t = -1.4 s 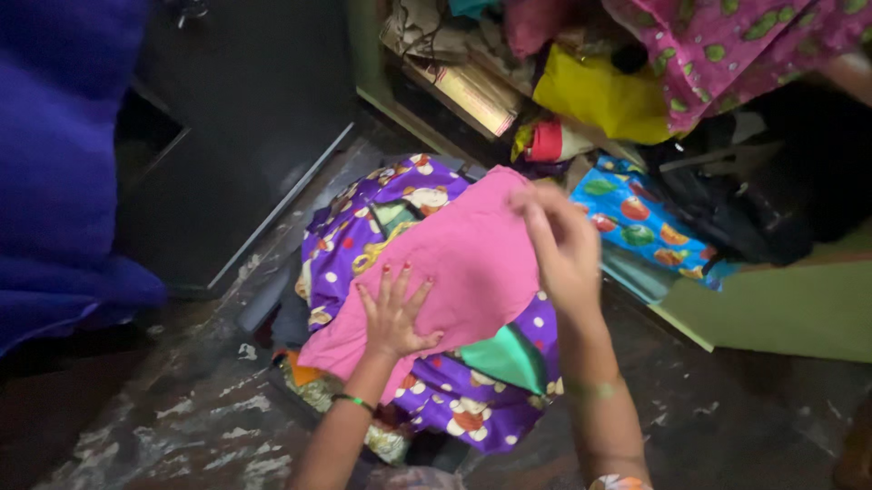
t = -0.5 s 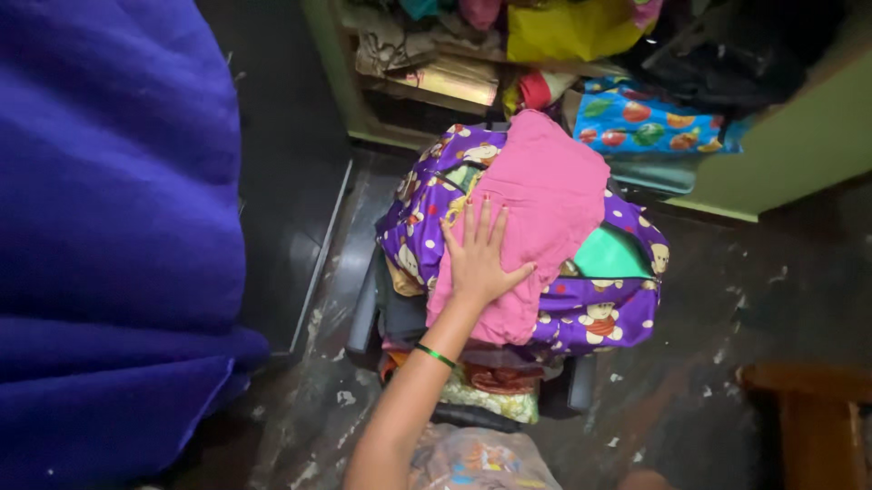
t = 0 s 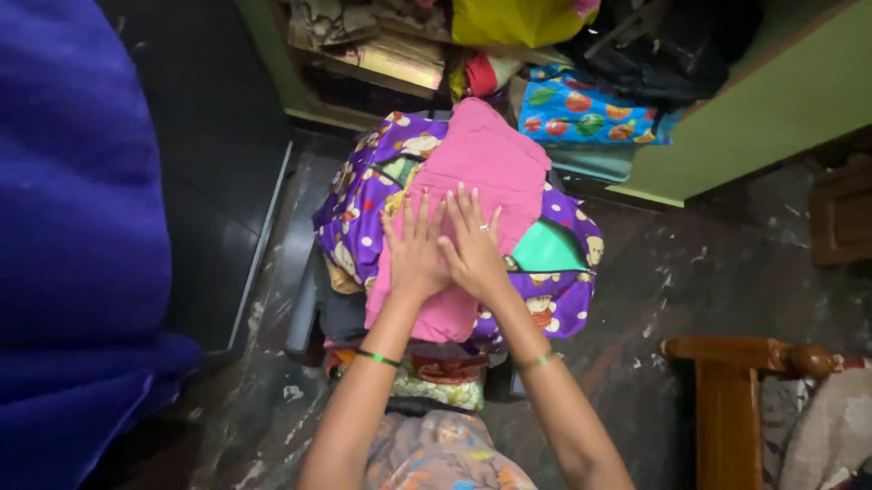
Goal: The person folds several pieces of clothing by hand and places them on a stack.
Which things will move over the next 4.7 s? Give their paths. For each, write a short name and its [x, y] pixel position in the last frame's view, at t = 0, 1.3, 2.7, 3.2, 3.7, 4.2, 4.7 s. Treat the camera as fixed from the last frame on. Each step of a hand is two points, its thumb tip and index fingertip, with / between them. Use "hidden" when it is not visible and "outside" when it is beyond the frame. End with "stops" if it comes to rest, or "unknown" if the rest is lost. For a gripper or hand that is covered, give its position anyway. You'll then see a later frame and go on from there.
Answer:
pink garment: [466, 204] [465, 220] [481, 225] [487, 252] [478, 300] [517, 276] [505, 268]
left hand: [464, 256]/[440, 197] [440, 304]/[436, 232] [415, 273]/[409, 235] [459, 302]/[471, 271] [433, 332]/[434, 298] [486, 273]/[487, 242] [491, 274]/[502, 237]

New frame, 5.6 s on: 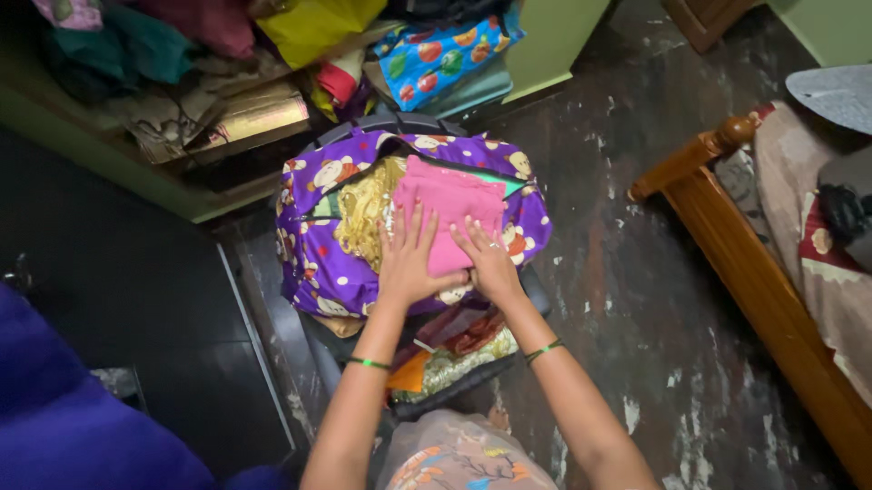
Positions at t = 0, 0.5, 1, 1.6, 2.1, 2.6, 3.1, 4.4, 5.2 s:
pink garment: [450, 211] [487, 295] [640, 453] outside outside outside outside outside outside
left hand: [456, 270]/[433, 213] [457, 338]/[472, 305] [611, 427]/[641, 408] [869, 440]/outside outside outside outside outside outside
right hand: [472, 264]/[450, 228] [524, 336]/[500, 308] [684, 456]/[675, 425] outside outside outside outside outside outside

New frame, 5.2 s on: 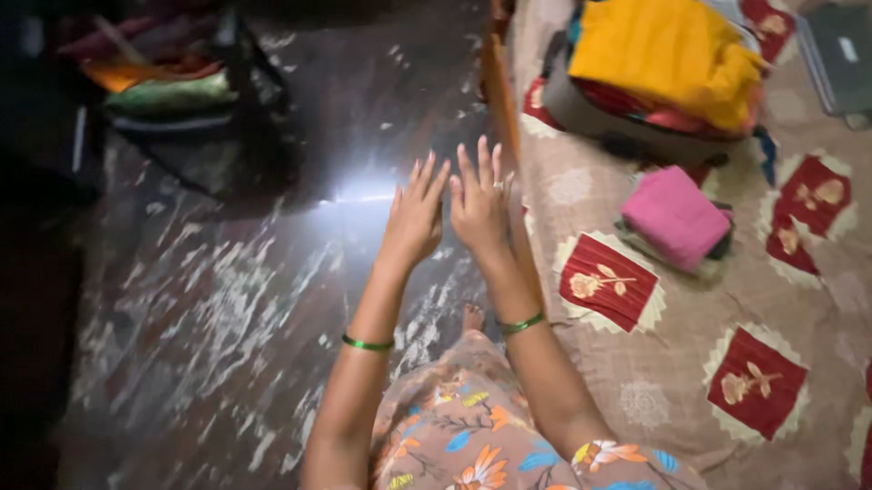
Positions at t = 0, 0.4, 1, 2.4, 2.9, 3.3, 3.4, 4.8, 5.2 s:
left hand: [437, 202]/[447, 163] [293, 138]/[287, 89] [278, 33]/outside outside outside outside outside outside outside
right hand: [454, 178]/[461, 147] [305, 128]/[307, 92] [299, 33]/[301, 4] outside outside outside outside outside outside

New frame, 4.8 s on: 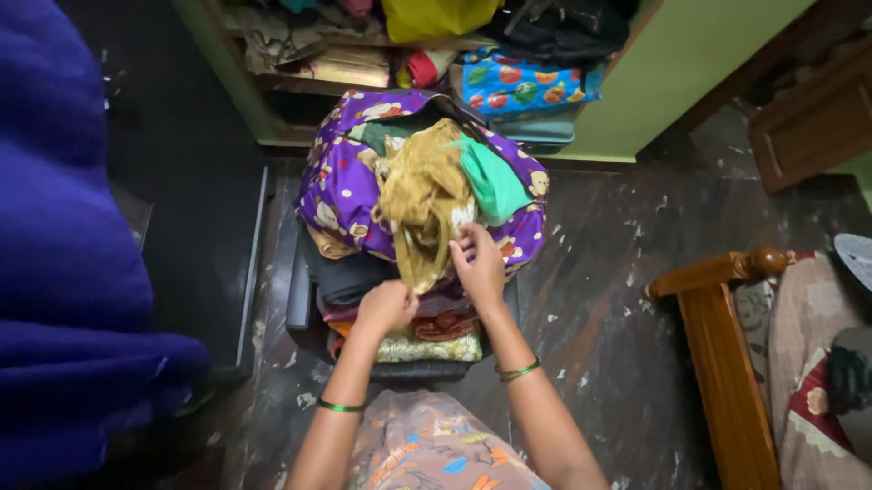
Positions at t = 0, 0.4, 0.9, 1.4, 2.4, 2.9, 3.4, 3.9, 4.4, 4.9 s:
golden yellow scarf: [420, 191] [430, 167] [403, 196] [475, 220] outside outside outside outside outside outside
left hand: [414, 298]/[408, 300] [418, 165]/[415, 164] [460, 171]/[456, 172] [513, 316]/[505, 307] outside outside outside outside outside outside
right hand: [452, 246]/[458, 235] [458, 269]/[463, 261] [522, 265]/[524, 258] [517, 297]/[521, 277] outside outside outside outside outside outside

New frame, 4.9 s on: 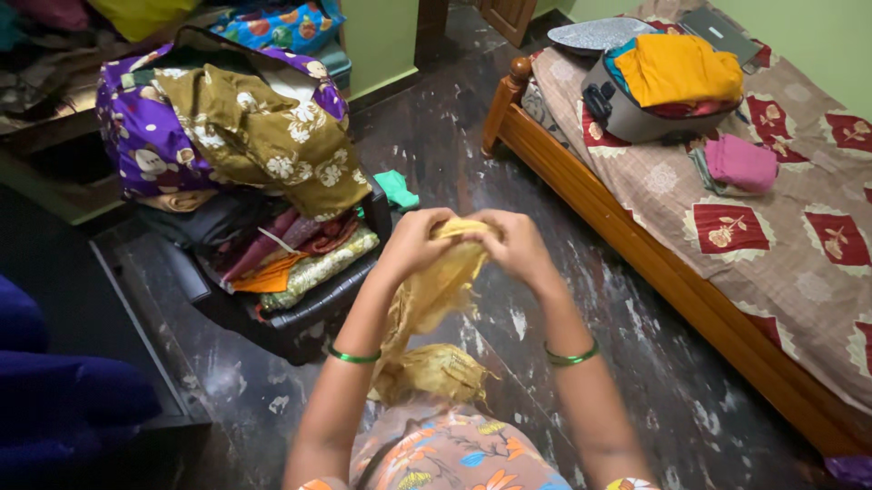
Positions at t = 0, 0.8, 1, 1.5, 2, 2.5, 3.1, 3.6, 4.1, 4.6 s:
golden yellow scarf: [436, 293] [474, 292] [469, 318] [498, 279] [474, 291] [456, 266] [466, 209] [434, 187] [443, 175] [447, 197]
left hand: [457, 240]/[451, 226] [507, 223]/[507, 210] [514, 238]/[513, 226] [448, 300]/[432, 282] [368, 253]/[366, 248] [456, 262]/[434, 237] [396, 185]/[399, 188] [421, 128]/[426, 142] [423, 161]/[420, 155] [380, 200]/[380, 192]
right hand: [471, 229]/[473, 214] [519, 227]/[516, 208] [530, 244]/[518, 223] [565, 192]/[559, 179] [589, 154]/[584, 151] [512, 169]/[501, 166] [553, 129]/[546, 128] [451, 154]/[447, 130] [443, 128]/[441, 134] [477, 138]/[473, 145]

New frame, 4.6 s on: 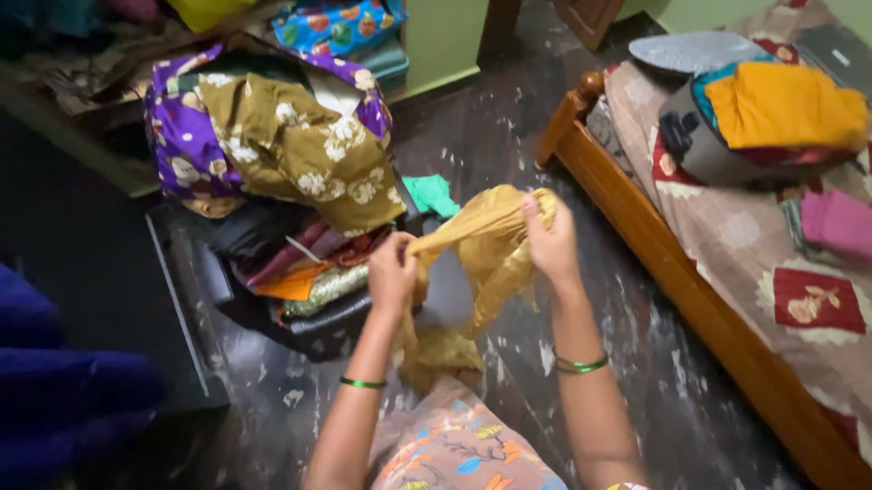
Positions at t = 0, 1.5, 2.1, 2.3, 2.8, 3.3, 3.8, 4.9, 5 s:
golden yellow scarf: [484, 259] [534, 316] [578, 231] [580, 235] [537, 215] [488, 177] [509, 135] [436, 72] [409, 63]
left hand: [410, 250]/[412, 240] [559, 252]/[549, 235] [452, 210]/[450, 209] [497, 193]/[496, 190] [501, 201]/[491, 191] [450, 131]/[444, 130] [477, 130]/[470, 128] [373, 109]/[375, 119] [341, 112]/[345, 125]
right hand: [526, 201]/[522, 205] [579, 221]/[576, 231] [654, 162]/[648, 175] [619, 177]/[612, 170] [570, 134]/[568, 145] [531, 115]/[532, 93] [567, 49]/[564, 48] outside outside

